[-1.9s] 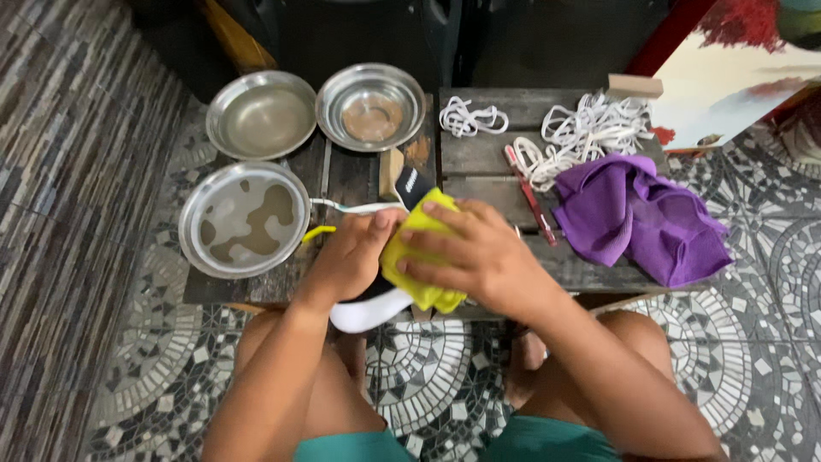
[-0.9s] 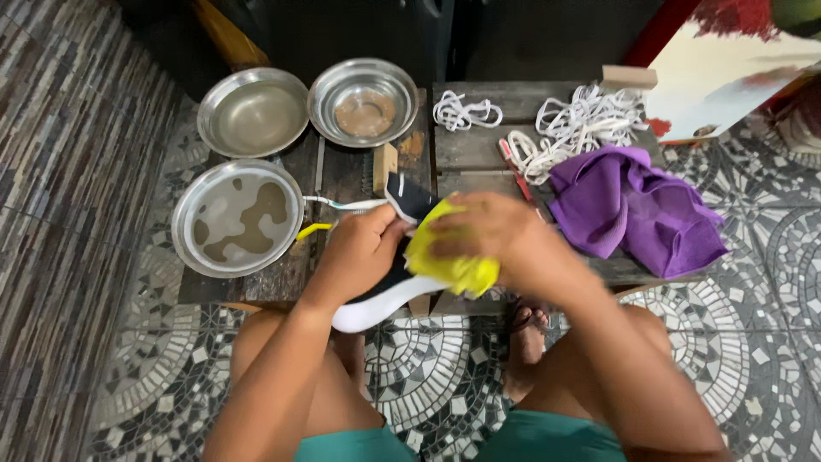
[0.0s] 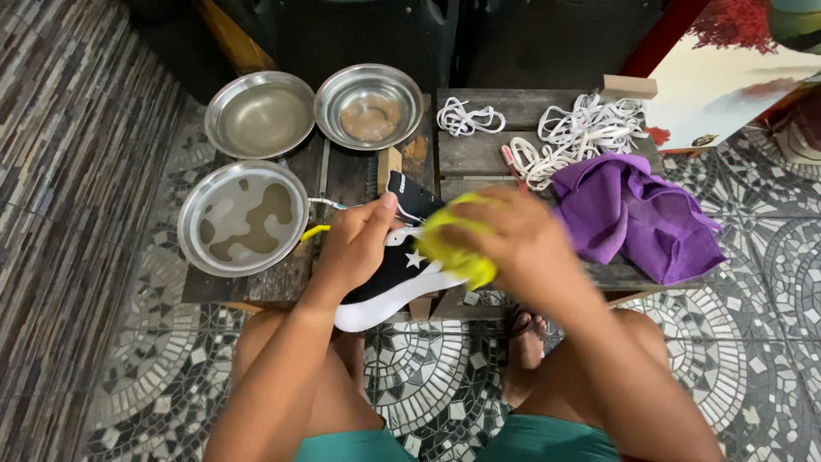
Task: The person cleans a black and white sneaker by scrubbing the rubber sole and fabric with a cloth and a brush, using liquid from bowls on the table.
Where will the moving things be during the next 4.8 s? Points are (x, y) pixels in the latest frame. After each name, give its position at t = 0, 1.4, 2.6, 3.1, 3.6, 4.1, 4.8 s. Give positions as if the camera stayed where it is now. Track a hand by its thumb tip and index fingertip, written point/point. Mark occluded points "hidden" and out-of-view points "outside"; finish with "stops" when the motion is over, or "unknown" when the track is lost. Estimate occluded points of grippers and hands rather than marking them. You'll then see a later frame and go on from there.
yellow cloth: (458, 240) (484, 246) (483, 225) (455, 256) (445, 266) (448, 264) (460, 217)
left hand: (388, 202)/(402, 227) (402, 212)/(397, 227) (425, 224)/(402, 243) (414, 218)/(392, 231) (411, 215)/(397, 222) (412, 215)/(402, 209) (386, 196)/(402, 211)
right hand: (453, 253)/(442, 237) (486, 253)/(466, 257) (474, 227)/(463, 215) (440, 276)/(438, 265) (434, 274)/(430, 273) (433, 266)/(429, 266) (458, 214)/(451, 205)

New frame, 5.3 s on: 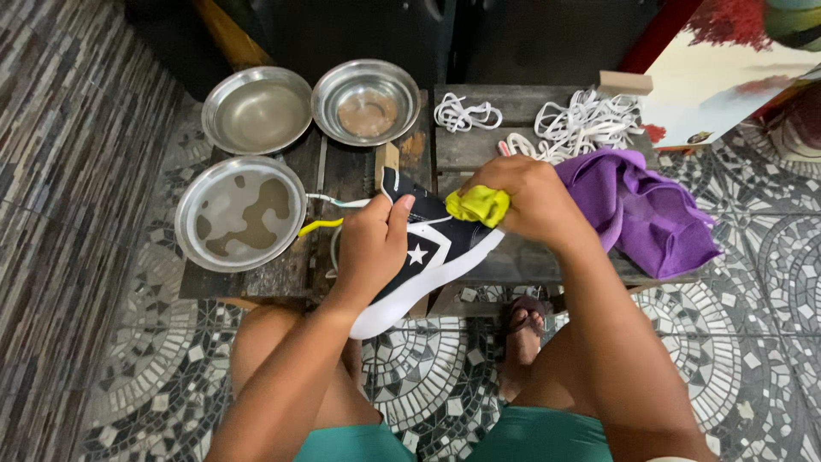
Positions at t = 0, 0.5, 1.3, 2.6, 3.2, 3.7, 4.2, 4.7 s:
black and white sneaker: (417, 254) (419, 252) (399, 243) (304, 215) (231, 191) (196, 160) (222, 145) (232, 140)
yellow cloth: (478, 205) (483, 212) (523, 199) (515, 213) stops
wooden brush with yellow bristles: hidden hidden hidden hidden (422, 201) (417, 143) (366, 83) (359, 94)
left hand: (406, 198)/(392, 228) (402, 198)/(390, 226) (359, 198)/(353, 226) (297, 220)/(320, 174) (185, 206)/(210, 138) (189, 185)/(192, 142) (197, 160)/(212, 127) (207, 153)/(217, 123)
right hand: (464, 211)/(461, 203) (471, 216)/(468, 204) (534, 206)/(541, 168) (395, 276)/(413, 147) (432, 220)/(429, 195) (424, 138)/(423, 112) (370, 96)/(371, 71) (366, 106)/(363, 83)

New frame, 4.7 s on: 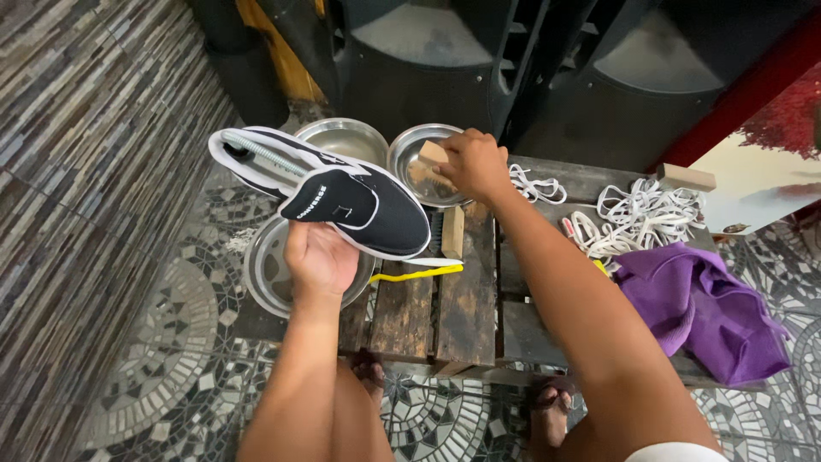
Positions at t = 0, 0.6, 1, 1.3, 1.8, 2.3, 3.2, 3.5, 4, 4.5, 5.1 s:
black and white sneaker: (323, 193) (336, 197) (329, 211) (362, 232) (428, 317) (445, 341) (466, 367) (467, 367) (467, 368) (472, 369) (467, 362)
wooden brush with yellow bristles: (434, 157) (471, 110) (457, 149) (492, 189) (559, 296) (533, 341) (541, 346) (534, 350) (545, 374) (538, 339) (531, 325)
left hand: (299, 202)/(313, 174) (264, 227)/(332, 170) (294, 233)/(331, 187) (370, 248)/(367, 219) (493, 333)/(401, 301) (490, 345)/(411, 353) (490, 376)/(488, 338) (481, 375)/(482, 338) (483, 361)/(478, 335) (489, 361)/(485, 337) (487, 360)/(477, 339)
right hand: (438, 168)/(439, 147) (468, 120)/(466, 131) (462, 141)/(467, 146) (493, 186)/(496, 189) (568, 284)/(561, 264) (539, 331)/(540, 303) (544, 329)/(547, 302) (548, 365)/(536, 315) (538, 418)/(530, 363) (520, 378)/(540, 306) (521, 371)/(548, 300)

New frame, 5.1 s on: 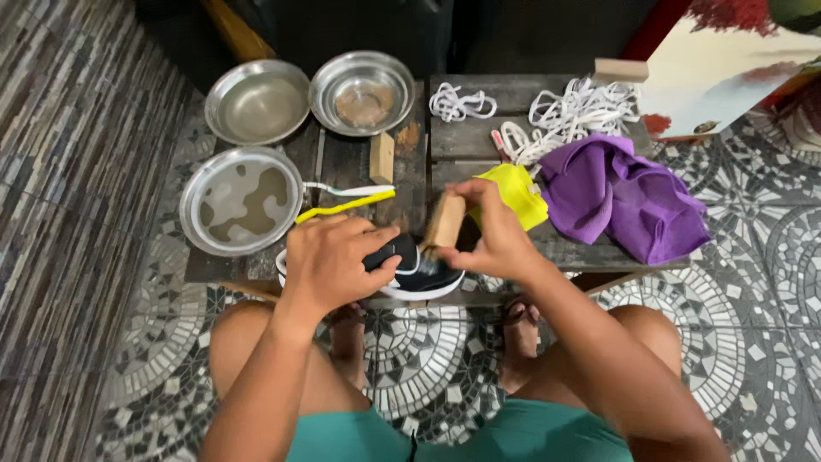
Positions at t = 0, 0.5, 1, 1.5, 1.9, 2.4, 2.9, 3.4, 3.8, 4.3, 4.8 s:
wooden brush with yellow bristles: (444, 225) (421, 284) (439, 250) (458, 261) (453, 275) (434, 291) (481, 260) (471, 275) (473, 267) (413, 305) (414, 305)
left hand: (397, 256)/(391, 242) (394, 256)/(389, 239) (396, 253)/(389, 242) (389, 245)/(385, 239) (392, 243)/(388, 237) (395, 246)/(389, 242) (395, 247)/(388, 240) (394, 246)/(388, 237) (390, 233)/(383, 230) stops
right hand: (438, 267)/(457, 200) (420, 312)/(439, 252) (426, 293)/(448, 236) (429, 296)/(438, 259) (430, 306)/(437, 273) (424, 313)/(427, 284) (447, 295)/(460, 265) (432, 301)/(448, 277) (440, 293)/(460, 268) (390, 323)/(402, 298) (403, 317)/(420, 302)

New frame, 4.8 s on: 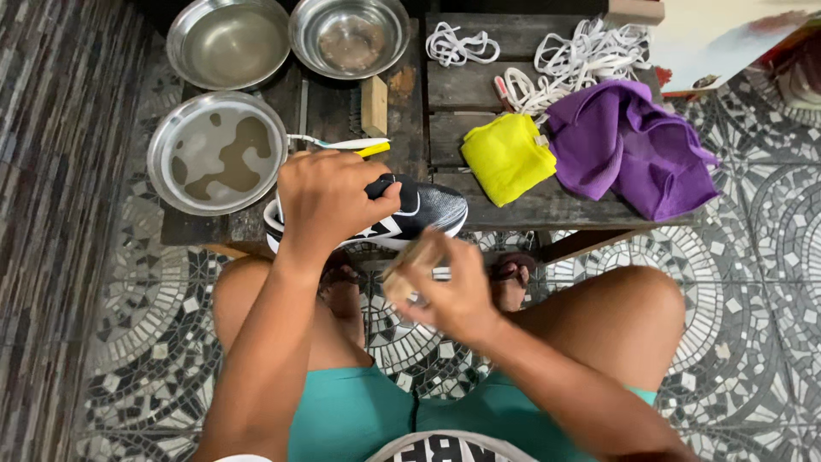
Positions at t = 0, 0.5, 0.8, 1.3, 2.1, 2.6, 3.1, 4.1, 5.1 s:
wooden brush with yellow bristles: (413, 263) (476, 208) (432, 256) (472, 201) (452, 164) (429, 219) (433, 192) (430, 222) (434, 224)
right hand: (403, 276)/(419, 260) (461, 228)/(484, 201) (419, 280)/(444, 245) (445, 242)/(461, 208) (433, 211)/(438, 173) (423, 252)/(418, 218) (428, 235)/(440, 152) (415, 252)/(454, 190) (405, 280)/(423, 262)

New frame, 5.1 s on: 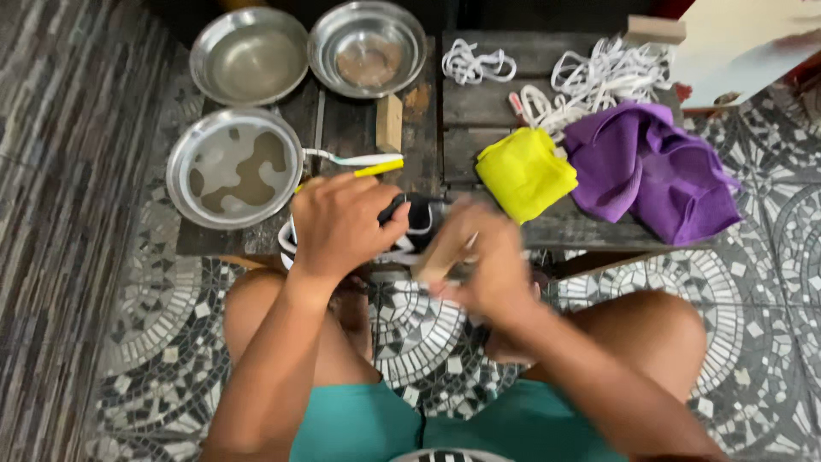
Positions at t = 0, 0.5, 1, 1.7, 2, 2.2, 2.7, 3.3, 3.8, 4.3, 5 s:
wooden brush with yellow bristles: (445, 246) (494, 210) (489, 232) (468, 244) (439, 275) (487, 203) (466, 208) (445, 186) (446, 167) (459, 192) (475, 202)
right hand: (414, 301)/(434, 284) (447, 260)/(486, 231) (444, 266)/(484, 254) (443, 282)/(483, 235) (422, 303)/(464, 261) (462, 247)/(511, 211) (453, 244)/(486, 197) (438, 224)/(472, 169) (445, 215)/(477, 169) (445, 227)/(480, 179) (449, 258)/(481, 224)

